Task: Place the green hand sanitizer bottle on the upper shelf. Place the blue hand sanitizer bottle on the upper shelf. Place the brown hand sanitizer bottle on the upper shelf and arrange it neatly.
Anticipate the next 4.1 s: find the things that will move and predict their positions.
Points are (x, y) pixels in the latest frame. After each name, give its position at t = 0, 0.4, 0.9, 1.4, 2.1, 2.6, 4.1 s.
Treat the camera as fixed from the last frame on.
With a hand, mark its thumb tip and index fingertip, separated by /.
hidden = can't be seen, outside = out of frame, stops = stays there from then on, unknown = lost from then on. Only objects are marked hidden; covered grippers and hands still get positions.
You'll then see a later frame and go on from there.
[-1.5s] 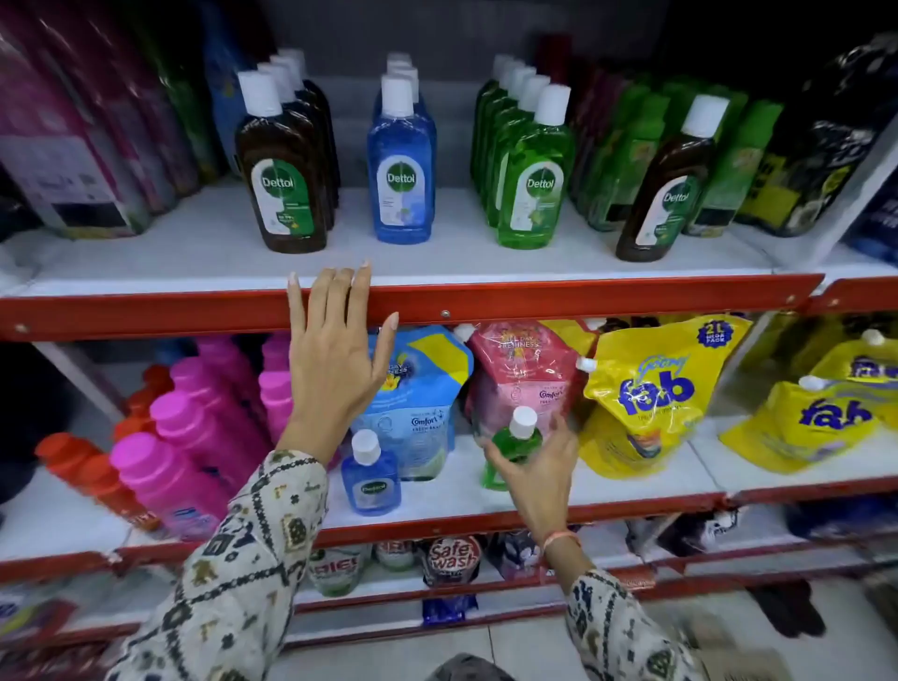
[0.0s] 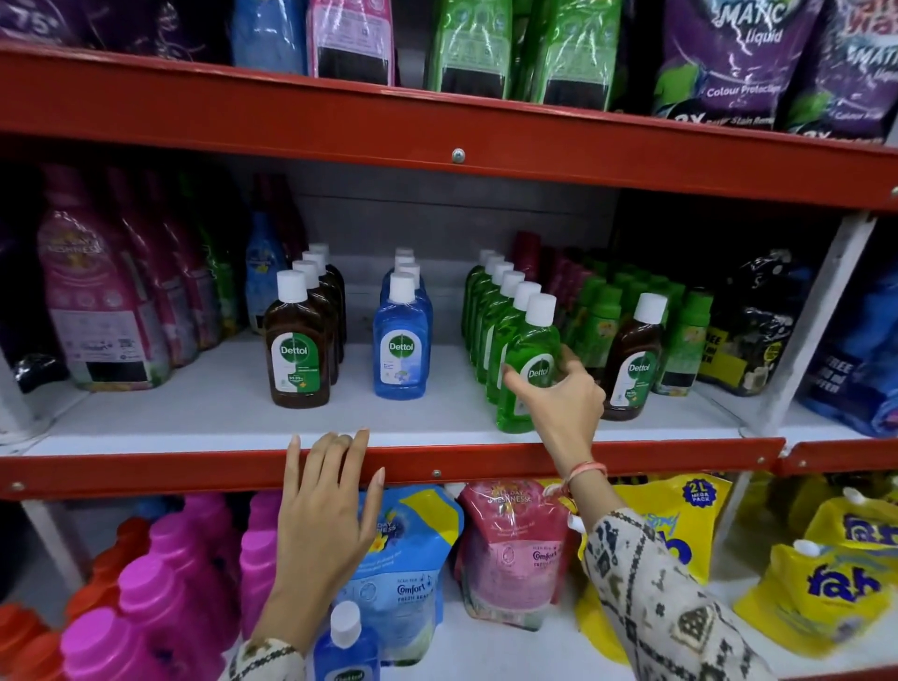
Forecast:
blue Dettol bottle: (347, 652) (347, 652) (347, 652) (386, 598) (415, 358) (412, 364) (406, 348)
brown Dettol bottle: (633, 362) (633, 362) (633, 362) (633, 362) (633, 362) (633, 362) (355, 352)
left hand: (374, 471)/(357, 435) (337, 466)/(322, 427) (334, 465)/(322, 432) (332, 468)/(323, 432) (328, 467)/(327, 433) (329, 468)/(324, 435) (283, 472)/(273, 435)
right hand: (505, 364)/(541, 356) (474, 452)/(529, 424) (296, 663)/(379, 638) (350, 616)/(410, 568) (392, 341)/(446, 324) (389, 357)/(450, 332) (300, 370)/(374, 336)

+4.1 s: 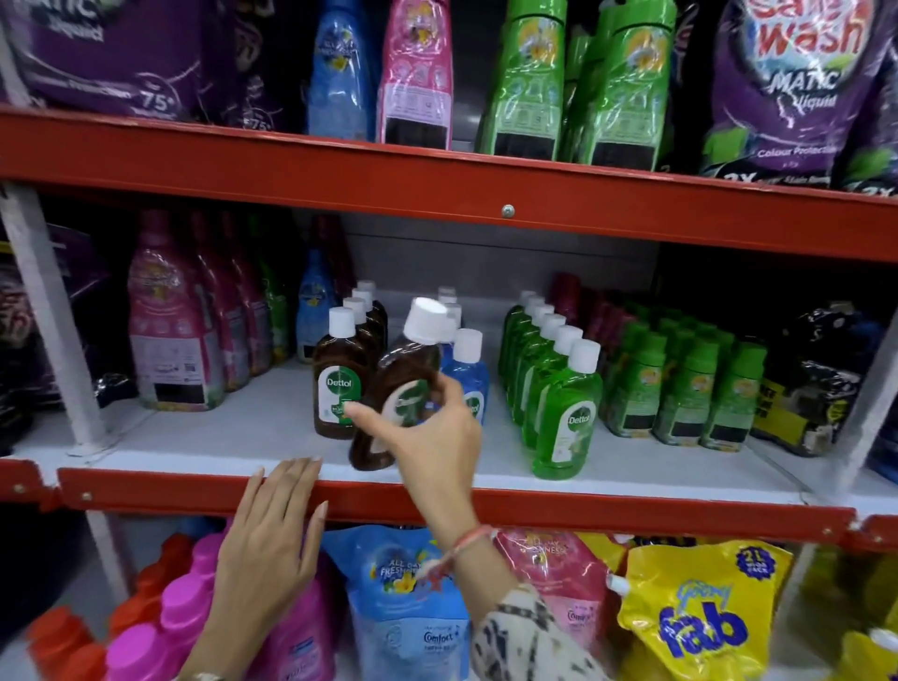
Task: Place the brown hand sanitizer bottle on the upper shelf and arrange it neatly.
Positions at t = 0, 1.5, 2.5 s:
brown Dettol bottle: (400, 390) (328, 404) (328, 404)
left hand: (322, 503)/(314, 464) (289, 437)/(303, 406) (401, 388)/(436, 410)
right hand: (348, 406)/(417, 375) (497, 403)/(461, 414) (513, 394)/(480, 434)

